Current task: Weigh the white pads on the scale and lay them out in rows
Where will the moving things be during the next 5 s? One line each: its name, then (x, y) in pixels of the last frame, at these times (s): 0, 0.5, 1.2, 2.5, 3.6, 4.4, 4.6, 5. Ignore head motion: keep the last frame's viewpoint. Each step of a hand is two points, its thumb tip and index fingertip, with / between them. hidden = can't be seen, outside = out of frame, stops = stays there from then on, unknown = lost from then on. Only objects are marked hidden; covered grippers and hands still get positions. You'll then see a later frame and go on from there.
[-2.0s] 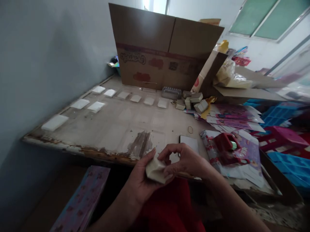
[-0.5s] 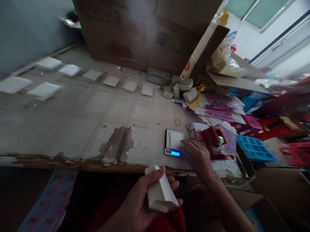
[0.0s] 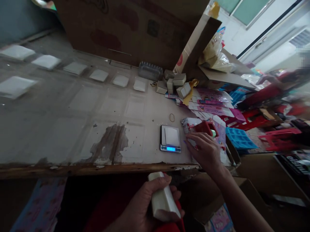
thick stack of white pads: (164, 198) (166, 190) (163, 174) (167, 177) (164, 177) (163, 176) stops
left hand: (169, 176)/(168, 179) (171, 170)/(168, 173) (165, 158)/(168, 157) unknown
right hand: (188, 142)/(185, 137) (176, 145)/(173, 139) (171, 139)/(175, 142) (173, 194)/(177, 192) (173, 139)/(175, 143) (175, 138)/(175, 141) (177, 136)/(176, 138) (178, 176)/(179, 181)

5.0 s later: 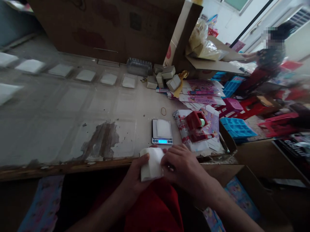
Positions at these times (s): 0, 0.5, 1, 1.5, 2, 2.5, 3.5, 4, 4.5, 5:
thick stack of white pads: (152, 164) (149, 169) (151, 170) (145, 166) (132, 175) outside (9, 183) (115, 174) (134, 153) (139, 146)
thin stack of white pads: (163, 128) (163, 128) (163, 128) (163, 129) (166, 122) (129, 115) (37, 97) stops
thin stack of white pads: hidden hidden hidden hidden hidden hidden hidden hidden (137, 139) (143, 134)
left hand: (151, 154)/(155, 151) (150, 175)/(152, 158) (152, 165)/(158, 151) (145, 162)/(152, 149) (130, 171)/(138, 153) outside/(6, 149) outside/(10, 153) (110, 148)/(118, 148) (130, 132)/(135, 136) (137, 127)/(140, 130)
right hand: (165, 164)/(165, 169) (157, 169)/(153, 167) (165, 137)/(165, 132) (163, 136)/(162, 135) (164, 125)/(164, 123) unknown

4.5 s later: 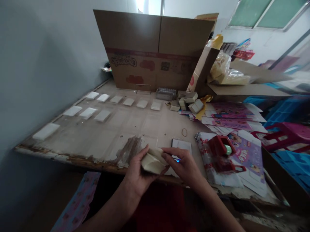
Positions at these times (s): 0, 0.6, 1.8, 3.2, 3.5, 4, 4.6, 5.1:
thick stack of white pads: (153, 164) (157, 159) (166, 183) hidden (167, 185) (170, 194) (165, 193) (165, 186)
thin stack of white pads: (157, 153) (163, 151) (183, 149) stops
left hand: (152, 146)/(155, 150) (158, 142)/(160, 146) (172, 168)/(171, 170) unknown
right hand: (163, 156)/(157, 152) (169, 150)/(165, 150) (173, 209)/(176, 184) (192, 156)/(189, 156) (184, 153)/(179, 148) (196, 158)/(193, 151) (189, 154)/(187, 150) (181, 152)/(183, 155)

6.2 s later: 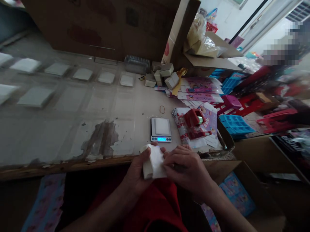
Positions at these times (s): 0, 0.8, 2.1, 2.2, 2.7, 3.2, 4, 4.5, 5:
thick stack of white pads: (154, 162) (157, 167) (60, 146) (57, 145) (27, 140) (106, 159) (138, 158) (136, 154) (140, 155)
thin stack of white pads: (162, 126) (162, 126) (98, 74) (92, 74) (67, 97) (74, 96) stops
thin stack of white pads: hidden hidden hidden hidden hidden hidden (145, 146) (161, 124) (160, 124)
left hand: (154, 150)/(156, 144) (156, 153)/(160, 152) (50, 135)/(68, 126) (44, 134)/(63, 125) (14, 127)/(24, 124) unknown
right hand: (165, 164)/(164, 169) (160, 189)/(176, 174) (95, 75)/(102, 80) (88, 75)/(93, 78) (56, 101)/(61, 94) (113, 164)/(112, 148) (147, 146)/(145, 147) (165, 128)/(164, 127) (163, 130)/(164, 127)

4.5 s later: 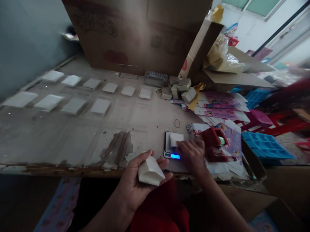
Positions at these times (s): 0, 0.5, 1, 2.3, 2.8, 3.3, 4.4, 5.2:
thick stack of white pads: (151, 171) (155, 173) (160, 180) (169, 178) (168, 184) (166, 177) (170, 184) (169, 182)
left hand: (153, 152)/(152, 153) (158, 157)/(158, 157) (164, 162)/(166, 163) (171, 166)/(175, 161) (172, 175)/(174, 163) (168, 165)/(172, 162) (171, 175)/(175, 164) (170, 170)/(175, 167)
right hand: (180, 144)/(179, 144) (178, 146)/(179, 144) (180, 143)/(179, 142) (180, 181)/(179, 181) (189, 154)/(187, 153) (179, 144)/(179, 147) (183, 145)/(182, 144) (184, 186)/(183, 189)

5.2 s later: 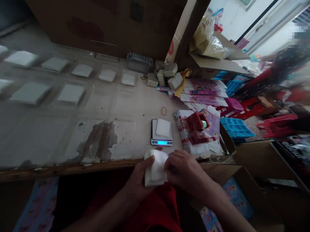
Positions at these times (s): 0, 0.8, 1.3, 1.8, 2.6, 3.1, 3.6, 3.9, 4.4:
thick stack of white pads: (155, 168) (147, 171) (130, 174) (62, 147) (135, 169) (143, 162) (138, 159) (147, 167) (150, 169)
thin stack of white pads: (163, 128) (161, 127) (166, 111) (93, 97) (98, 99) stops
thin stack of white pads: hidden hidden hidden hidden (139, 159) (175, 119) (161, 128) stops
left hand: (156, 156)/(161, 153) (150, 163)/(158, 149) (128, 166)/(138, 149) (52, 133)/(58, 129) (131, 144)/(136, 149) (143, 139)/(143, 143) (141, 142)/(142, 142) (152, 150)/(152, 149) (154, 153)/(152, 153)
right hand: (170, 169)/(169, 171) (164, 136)/(164, 134) (163, 115)/(164, 114) (95, 100)/(96, 99) (144, 168)/(143, 162) (175, 125)/(174, 129) (161, 137)/(164, 133) (170, 129)/(174, 128) (175, 125)/(176, 122)

